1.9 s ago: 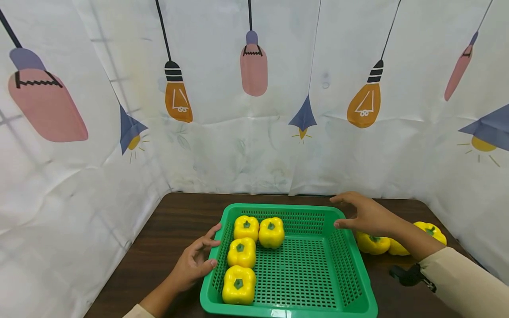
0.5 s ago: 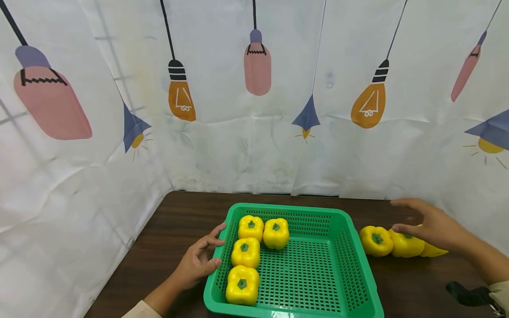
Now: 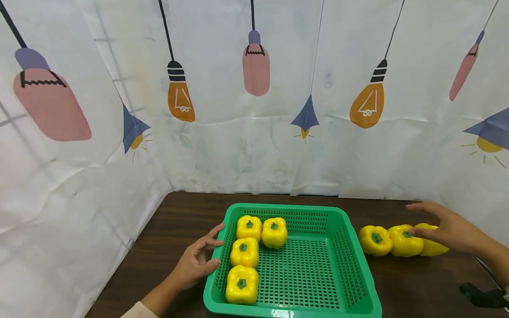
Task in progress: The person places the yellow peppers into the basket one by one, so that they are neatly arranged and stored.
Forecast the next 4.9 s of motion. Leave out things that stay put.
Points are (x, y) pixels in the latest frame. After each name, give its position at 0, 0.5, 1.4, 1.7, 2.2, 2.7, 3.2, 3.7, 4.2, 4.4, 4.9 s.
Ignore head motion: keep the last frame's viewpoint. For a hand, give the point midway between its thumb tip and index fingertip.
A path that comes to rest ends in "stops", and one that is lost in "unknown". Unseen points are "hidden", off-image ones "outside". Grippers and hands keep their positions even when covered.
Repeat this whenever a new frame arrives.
yellow bell pepper: (432, 242) (432, 242) (436, 241) (436, 241) (439, 236) (443, 225) (436, 216) (410, 212) (389, 213) (381, 217) (363, 221)
right hand: (403, 221) (416, 229) (432, 238) (432, 237) (441, 234) (444, 224) (435, 212) (408, 209) (389, 211) (380, 214) (363, 220)

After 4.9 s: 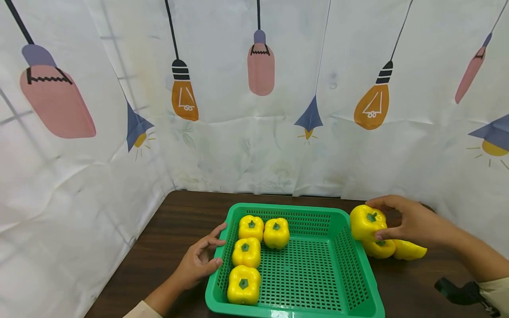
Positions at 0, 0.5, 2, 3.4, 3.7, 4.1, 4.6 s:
yellow bell pepper: (368, 223) (351, 228) (299, 245) (277, 251) (276, 253) stops
right hand: (366, 222) (349, 228) (293, 247) (269, 252) (268, 254) (266, 256) (266, 257)

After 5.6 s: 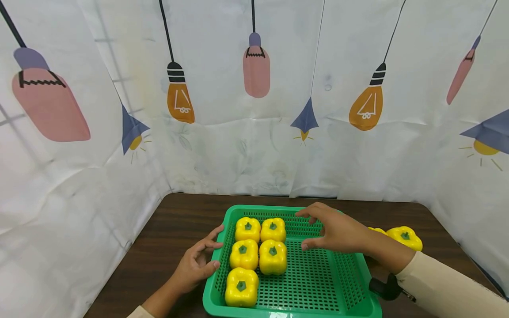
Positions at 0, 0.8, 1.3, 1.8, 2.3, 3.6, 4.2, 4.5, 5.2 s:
yellow bell pepper: (405, 239) (405, 239) (405, 239) (405, 239) (405, 239) (410, 235) (404, 228) (398, 228) (381, 230)
right hand: (291, 234) (350, 220) (379, 221) (394, 232) (401, 240) (410, 235) (405, 225) (400, 226) (383, 231)

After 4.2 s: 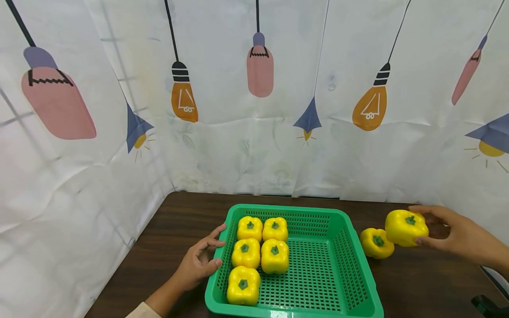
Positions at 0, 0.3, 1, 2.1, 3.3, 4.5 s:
yellow bell pepper: (406, 228) (400, 228) (382, 229) (350, 235) (327, 258) (307, 275)
right hand: (408, 226) (403, 227) (386, 232) (350, 235) (325, 259) (305, 277)

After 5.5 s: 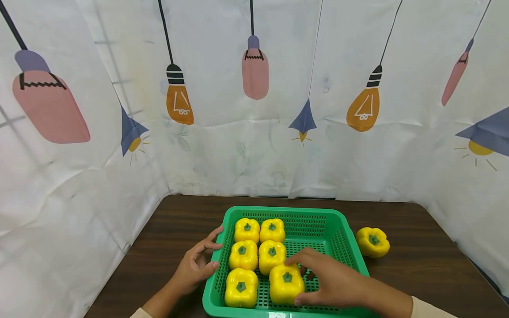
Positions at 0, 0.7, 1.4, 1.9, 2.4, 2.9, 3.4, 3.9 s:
yellow bell pepper: (286, 284) (277, 289) stops
right hand: (282, 286) (272, 291) (269, 292) (269, 292) (275, 284) (299, 265) (329, 244) (349, 234)

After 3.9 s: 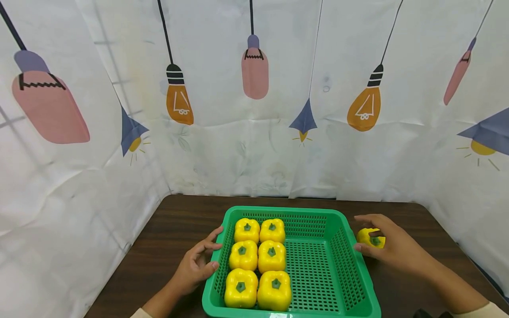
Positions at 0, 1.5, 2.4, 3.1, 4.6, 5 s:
yellow bell pepper: (371, 240) (373, 242) (373, 232) (368, 224) (324, 247) (315, 253)
right hand: (350, 235) (370, 242) (372, 231) (367, 223) (320, 248) (311, 253)

